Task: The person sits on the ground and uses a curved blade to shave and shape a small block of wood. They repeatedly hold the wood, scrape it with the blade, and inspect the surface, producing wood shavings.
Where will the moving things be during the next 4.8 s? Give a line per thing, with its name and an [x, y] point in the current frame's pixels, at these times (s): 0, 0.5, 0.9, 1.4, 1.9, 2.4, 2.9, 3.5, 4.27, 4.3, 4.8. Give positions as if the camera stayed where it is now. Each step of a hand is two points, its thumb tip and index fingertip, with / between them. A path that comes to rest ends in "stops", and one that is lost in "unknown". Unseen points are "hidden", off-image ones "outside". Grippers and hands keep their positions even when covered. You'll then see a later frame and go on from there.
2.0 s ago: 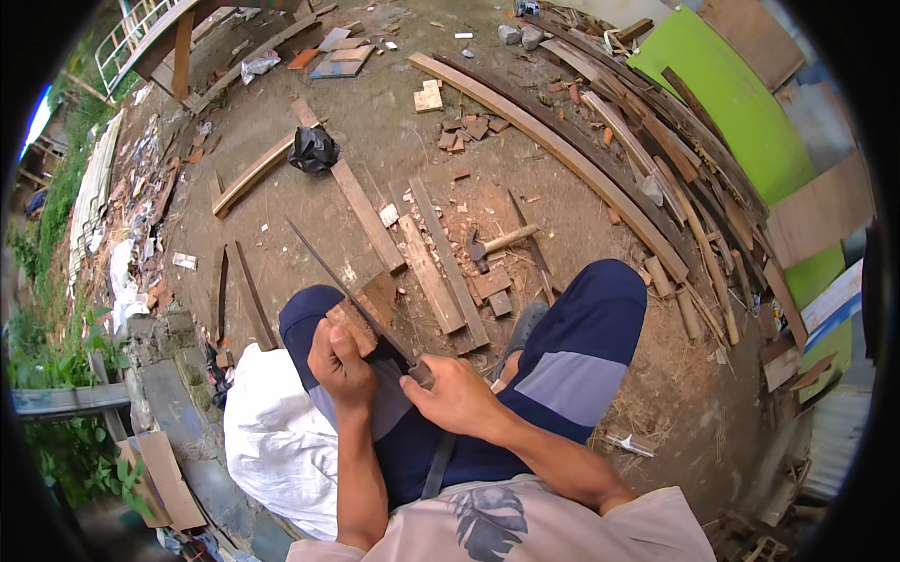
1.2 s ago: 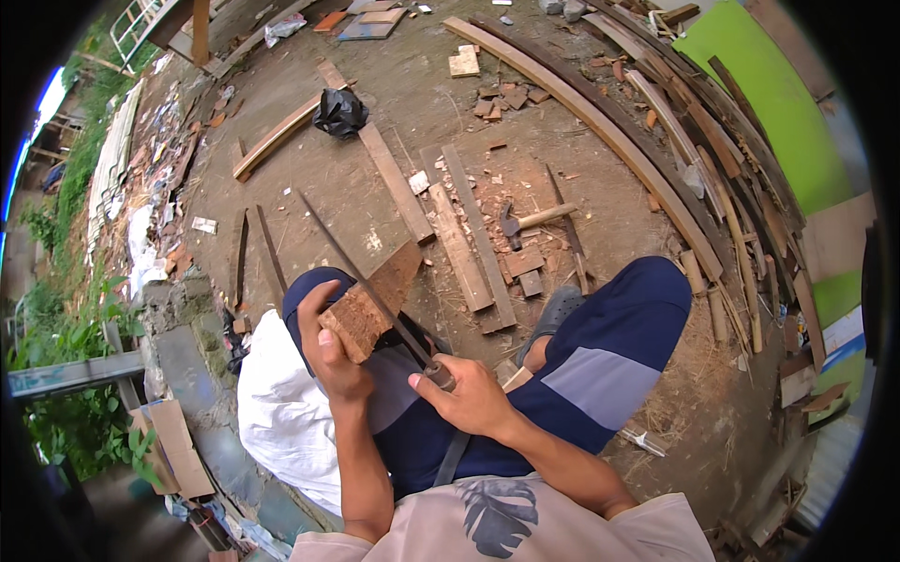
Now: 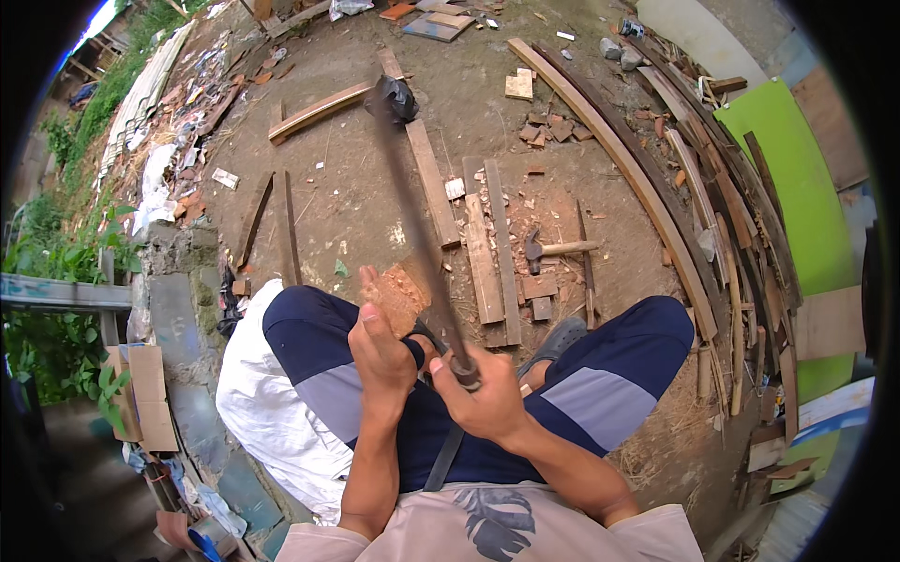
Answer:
rusty machete with wooden handle: [423, 250] [404, 275] [444, 259] [396, 283] [465, 245] [426, 271] [431, 284] [455, 252] [425, 275] [429, 266] [439, 270]
wooden beam with notched end: [404, 288] [404, 293] [404, 295] [413, 290] [417, 289] [422, 287] [424, 285] [426, 281] [433, 286] [429, 287] [428, 278]
left hand: [369, 306]/[381, 281] [358, 310]/[380, 282] [357, 314]/[383, 294] [363, 305]/[386, 282] [370, 301]/[397, 284] [374, 297]/[408, 291] [379, 290]/[402, 279] [382, 281]/[414, 287] [381, 288]/[415, 289] [378, 291]/[412, 290] [370, 282]/[403, 283]
right hand: [427, 365]/[442, 371] [429, 374]/[444, 384] [437, 383]/[452, 394] [424, 377]/[437, 386] [431, 380]/[445, 389] [430, 376]/[441, 382] [432, 379]/[441, 386] [438, 371]/[451, 378] [442, 367]/[453, 379] [444, 367]/[456, 379] [433, 368]/[443, 378]

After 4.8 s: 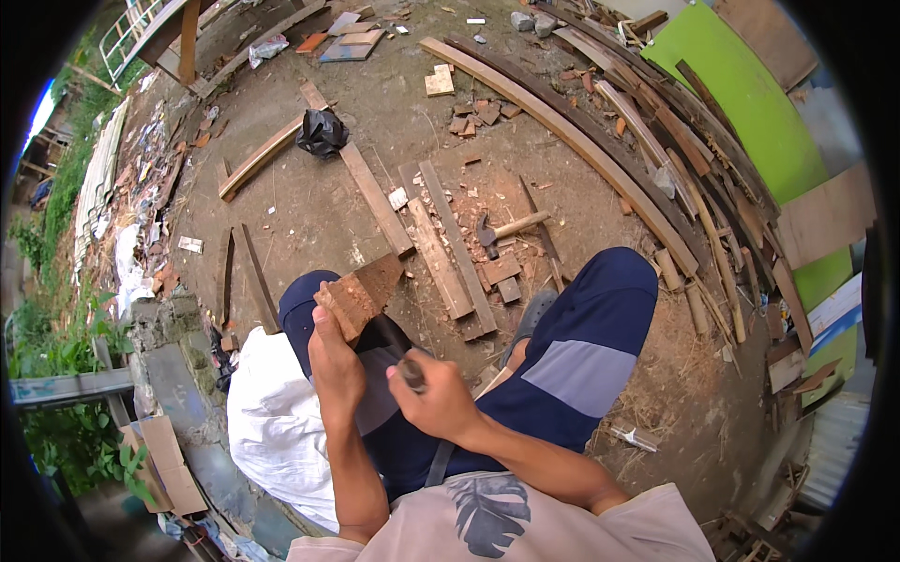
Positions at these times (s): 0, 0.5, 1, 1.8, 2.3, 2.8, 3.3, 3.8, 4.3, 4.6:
rusty machete with wooden handle: [371, 281] [359, 260] [359, 291] [354, 294] [381, 281] [377, 259] [377, 266] [360, 275] stops
left hand: [311, 308]/[349, 301] [314, 303]/[353, 307] [316, 303]/[356, 304] [321, 304]/[359, 301] [316, 308]/[356, 308] [317, 299]/[359, 304] [321, 297]/[359, 301] [323, 296]/[362, 299] [324, 294]/[362, 297] [323, 286]/[363, 292]
right hand: [387, 372]/[402, 380] [387, 369]/[406, 377] [393, 369]/[409, 378] [395, 367]/[412, 378] [396, 372]/[413, 380] [393, 369]/[408, 376] [399, 366]/[416, 374] [396, 360]/[412, 369] [397, 352]/[415, 361] [403, 357]/[420, 360]

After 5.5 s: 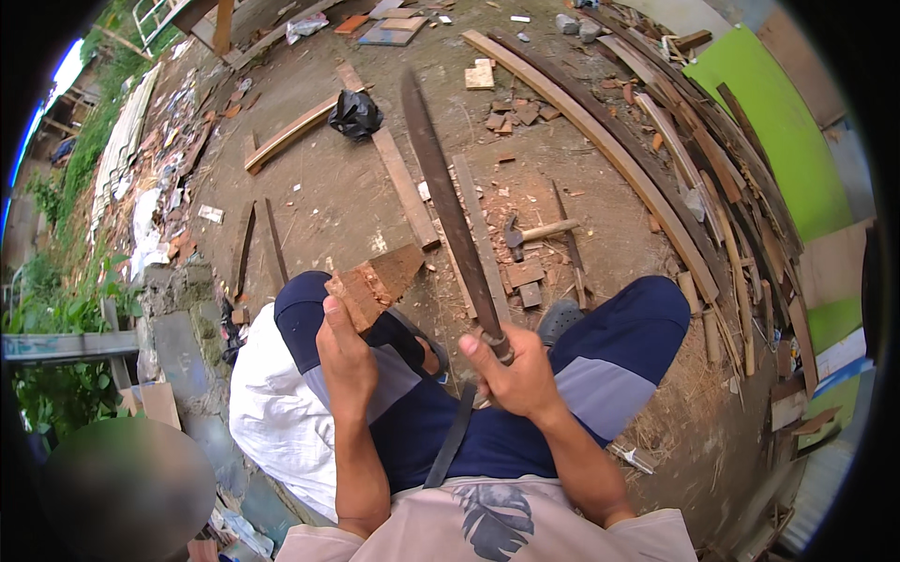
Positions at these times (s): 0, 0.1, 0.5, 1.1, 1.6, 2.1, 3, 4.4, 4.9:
rusty machete with wooden handle: [457, 232] [437, 251] [364, 304] [367, 300] [406, 260] [371, 307] [418, 318] [456, 305] [439, 316]
wooden beam with notched end: [380, 281] [375, 285] [351, 300] [348, 301] [358, 297] [361, 299] [358, 297] stops
left hand: [332, 297]/[359, 290] [312, 304]/[351, 291] [279, 313]/[326, 303] [279, 309]/[333, 311] [289, 306]/[347, 308] [293, 305]/[345, 309] [290, 300]/[345, 307] stops
right hand: [461, 340]/[468, 356] [428, 356]/[440, 378] [386, 377]/[409, 398] [378, 371]/[395, 389] [393, 366]/[408, 377] [392, 377]/[408, 392] [423, 408]/[434, 424] [429, 416]/[446, 432] [434, 417]/[453, 438]

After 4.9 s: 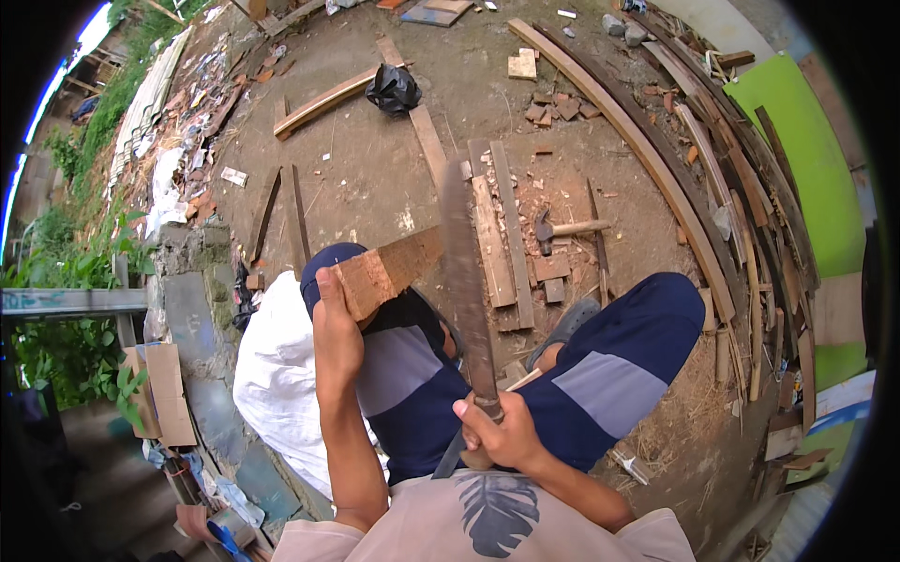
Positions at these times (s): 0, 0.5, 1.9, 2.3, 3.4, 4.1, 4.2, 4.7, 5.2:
rusty machete with wooden handle: [470, 302] [409, 317] [471, 279] [479, 265] [508, 266] [537, 222] [561, 233] [605, 240] [579, 220]
wooden beam with notched end: [391, 268] [399, 258] [411, 256] [414, 256] [362, 260] [479, 313] [489, 318] [514, 320] [503, 275]
left hand: [313, 273]/[367, 284] [328, 252]/[382, 269] [352, 245]/[398, 263] [351, 250]/[397, 265] [307, 262]/[288, 264] [424, 292]/[471, 259] [397, 290]/[476, 275] [516, 326]/[496, 278] [451, 253]/[463, 227]
right hand: [454, 405]/[470, 428] [448, 407]/[461, 398] [486, 392]/[501, 383] [482, 390]/[494, 381] [505, 328]/[517, 332] [489, 346]/[515, 319] [497, 350]/[528, 326] [503, 338]/[532, 318] [492, 308]/[515, 298]

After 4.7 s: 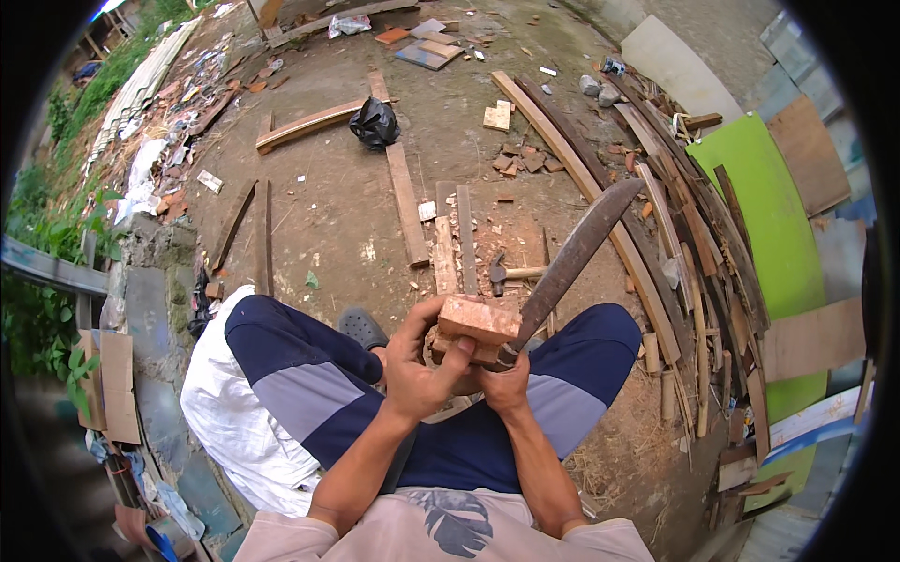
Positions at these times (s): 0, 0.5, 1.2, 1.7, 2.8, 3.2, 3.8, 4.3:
rusty machete with wooden handle: [557, 277] [535, 259] [538, 246] [520, 262] [540, 268] [554, 281] [524, 275] [571, 243]
wooden beam with notched end: [470, 341] [461, 301] [460, 258] [439, 276] [467, 297] [469, 304] [480, 292] [496, 295]
left hand: [473, 342]/[457, 299] [418, 274]/[431, 253] [510, 345]/[493, 308] [451, 294]/[417, 249] [489, 336]/[469, 337] [487, 338]/[451, 250] [499, 308]/[493, 279] [532, 311]/[511, 276]
right hand: [457, 361]/[485, 344] [448, 333]/[470, 326] [460, 309]/[465, 306] [432, 326]/[448, 304] [448, 340]/[472, 328] [466, 336]/[487, 329] [547, 380]/[559, 372] [573, 347]/[585, 342]

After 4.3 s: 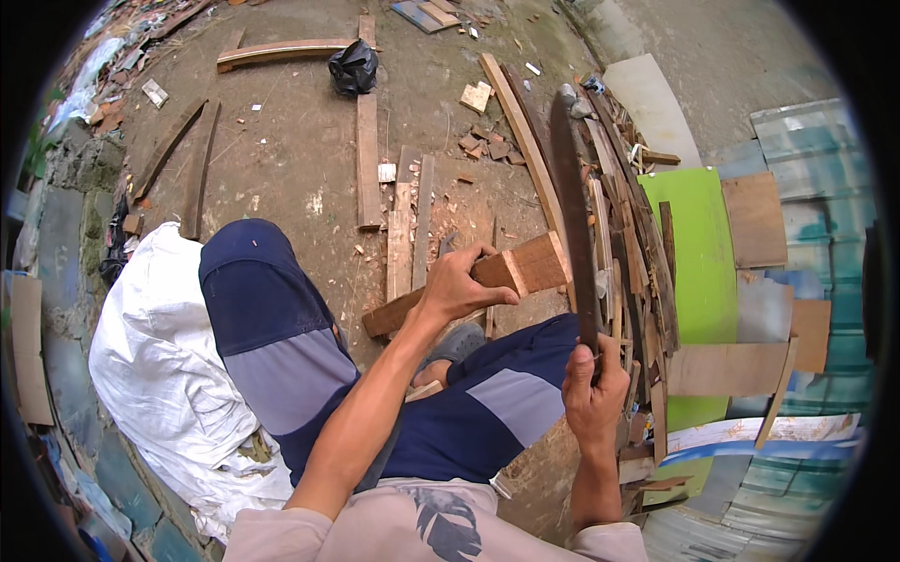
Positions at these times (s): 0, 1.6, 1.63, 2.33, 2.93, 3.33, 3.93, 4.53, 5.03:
rusty machete with wooden handle: [581, 253] [553, 275] [558, 272] [576, 254] [582, 257] [543, 283] [561, 274] [569, 270] [569, 261]

